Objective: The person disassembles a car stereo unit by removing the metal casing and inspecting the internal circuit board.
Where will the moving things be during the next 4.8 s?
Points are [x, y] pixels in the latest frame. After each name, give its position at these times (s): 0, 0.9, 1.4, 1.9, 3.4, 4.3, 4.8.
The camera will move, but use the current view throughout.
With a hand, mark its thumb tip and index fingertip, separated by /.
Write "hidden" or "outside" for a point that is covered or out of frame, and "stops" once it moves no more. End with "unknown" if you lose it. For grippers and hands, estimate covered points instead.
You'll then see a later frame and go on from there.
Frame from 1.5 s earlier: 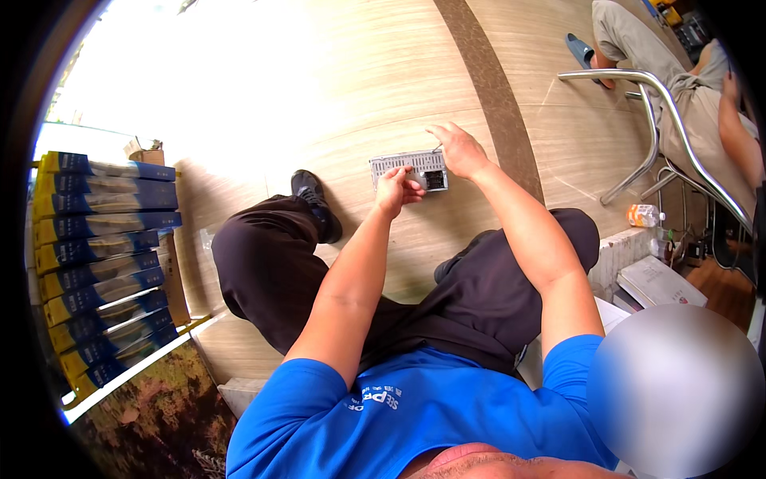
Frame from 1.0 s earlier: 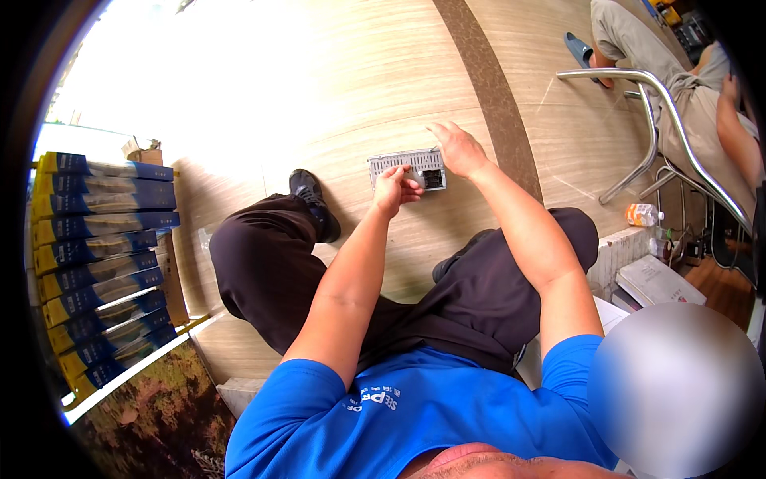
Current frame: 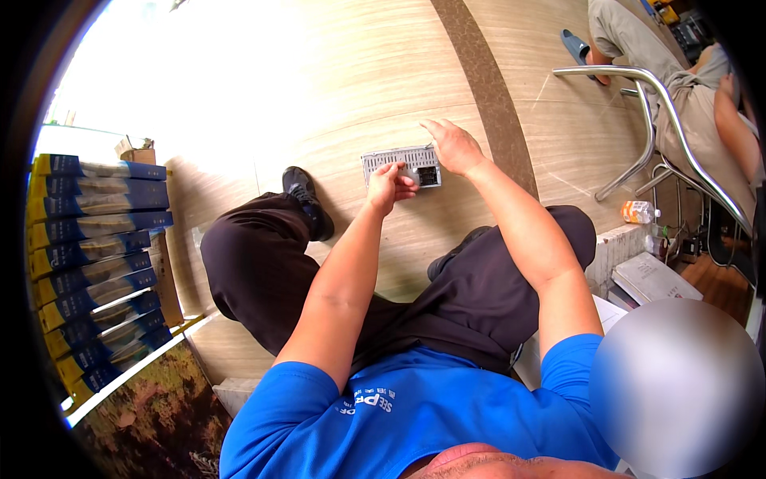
left hand: [394, 164]/[404, 164] [393, 164]/[403, 164] [393, 165]/[403, 165] [394, 164]/[404, 164] [378, 159]/[401, 172] stops
right hand: [433, 139]/[427, 121] [438, 140]/[430, 123] [441, 132]/[431, 121] [431, 149]/[438, 145] [426, 147]/[426, 149] [427, 153]/[428, 153] [431, 140]/[431, 139]

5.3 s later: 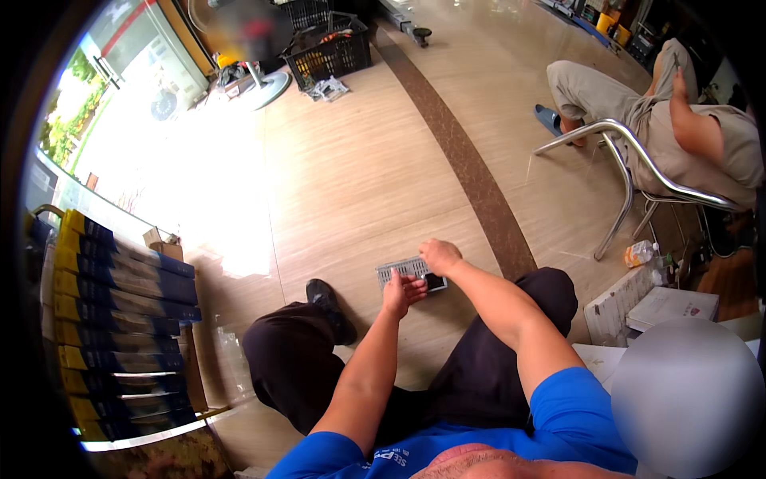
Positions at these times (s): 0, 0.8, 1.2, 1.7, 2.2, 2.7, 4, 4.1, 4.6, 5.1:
car stereo unit: [412, 277] [416, 271] [417, 277] [411, 278] [405, 253] [412, 259] [394, 268] [410, 269] [404, 267] [402, 271]
gray metal cover plate: hidden hidden hidden hidden [405, 238] [411, 255] [392, 266] [409, 267] [403, 265] [401, 270]
left hand: [396, 265]/[417, 274] [402, 263]/[412, 277] [388, 255]/[397, 262] [374, 264]/[381, 279] [370, 252]/[377, 267] [393, 279]/[398, 288] [380, 303]/[384, 299] stops
right hand: [423, 254]/[426, 253] [439, 244]/[457, 255] [436, 249]/[441, 263] [429, 250]/[437, 267] [431, 245]/[440, 251] [435, 262]/[441, 261] [427, 274]/[436, 279] stops

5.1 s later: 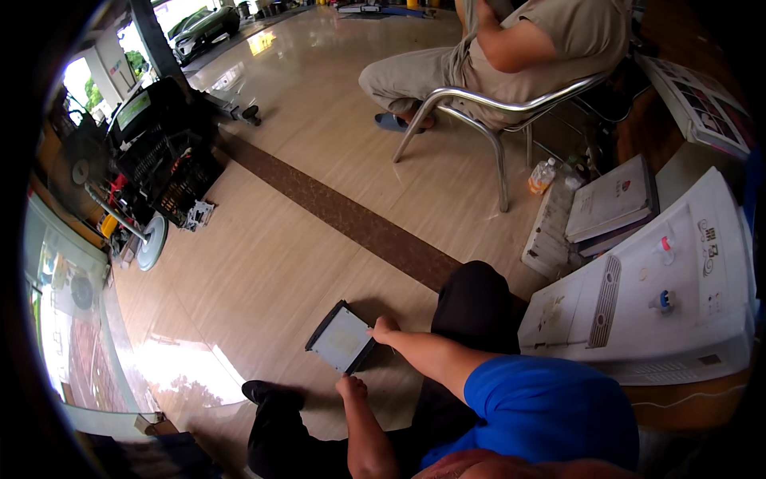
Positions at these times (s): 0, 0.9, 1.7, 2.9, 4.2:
gray metal cover plate: [341, 340] [344, 339] [352, 335] [383, 284] [385, 287]
green-handled screwdriver: hidden [404, 339] [414, 329] hidden [396, 326]
left hand: [343, 372]/[346, 373] [346, 374]/[349, 378] [355, 370]/[357, 373] [341, 361]/[355, 360] [366, 321]/[372, 313]
right hand: [366, 332]/[378, 326] [372, 334]/[379, 329] [381, 332]/[390, 331] [391, 305]/[389, 303] [382, 313]/[381, 319]

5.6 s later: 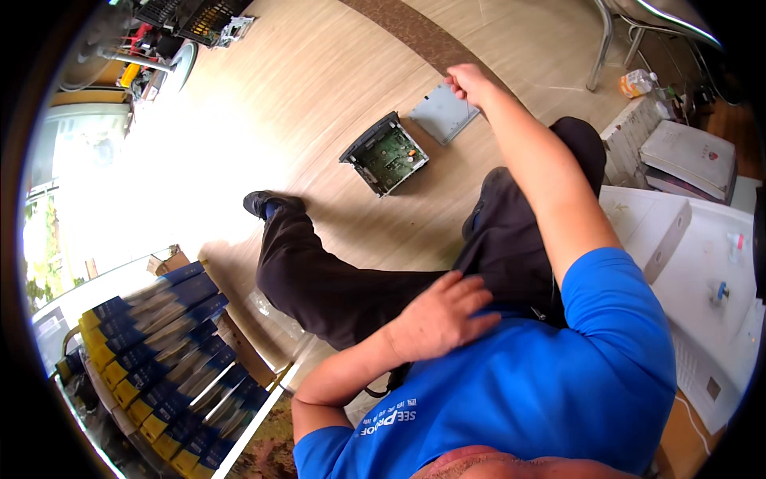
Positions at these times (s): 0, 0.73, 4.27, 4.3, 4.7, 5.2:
green-handled screwdriver: [478, 105] [493, 104] [514, 128] [517, 126] [478, 124] [442, 122]
left hand: [473, 333]/[497, 316] [491, 343]/[511, 330] [556, 261]/[544, 249] [557, 267]/[547, 255] [549, 303]/[539, 297] [458, 224]/[452, 225]
right hand: [446, 71]/[444, 76] [459, 58]/[456, 65] [460, 87]/[456, 89] [461, 79]/[456, 81] [423, 86]/[415, 82] [414, 99]/[404, 89]

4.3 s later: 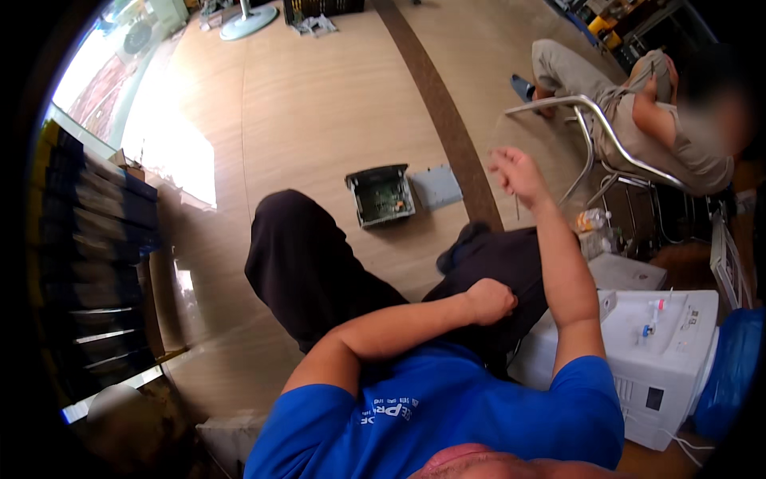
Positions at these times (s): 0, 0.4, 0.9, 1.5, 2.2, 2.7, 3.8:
car stereo unit: [382, 196] [382, 196] [382, 196] [382, 197] [391, 198] [392, 209] [396, 207]
green-handled screwdriver: [515, 199] [501, 180] [459, 183] [462, 168] [466, 151] [460, 169] [434, 173]
left hand: [508, 317]/[500, 308] [500, 338]/[490, 335] [428, 269]/[421, 271] [386, 228]/[380, 222] [379, 186]/[374, 185] [382, 194]/[377, 192] [409, 227]/[405, 199]
right hand: [495, 155]/[489, 156] [484, 142]/[475, 140] [451, 158]/[445, 149] [468, 158]/[462, 152] [463, 150]/[461, 142] [454, 156]/[456, 155] [432, 175]/[431, 171]

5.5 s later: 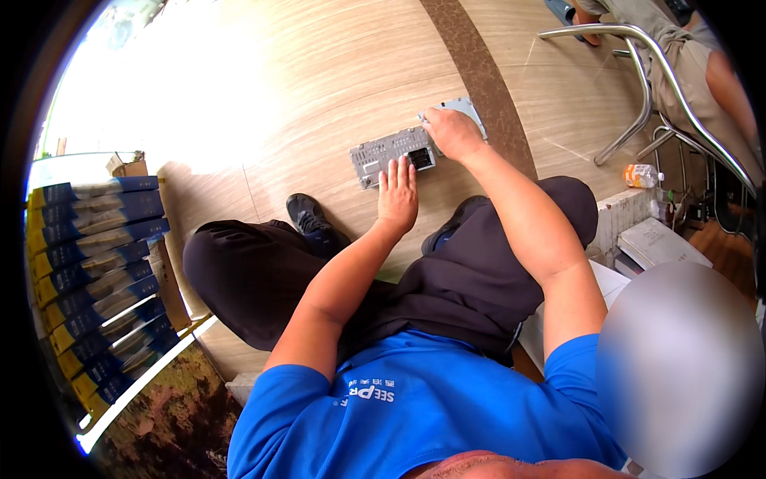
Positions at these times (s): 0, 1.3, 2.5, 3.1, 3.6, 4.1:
left hand: [410, 190]/[409, 165] [413, 199]/[408, 165] [410, 194]/[406, 164] [411, 194]/[408, 165] [415, 185]/[410, 160] [415, 154]/[411, 146]
right hand: [425, 126]/[433, 121] [418, 122]/[419, 118] [424, 115]/[421, 111] [426, 113]/[430, 110] stops

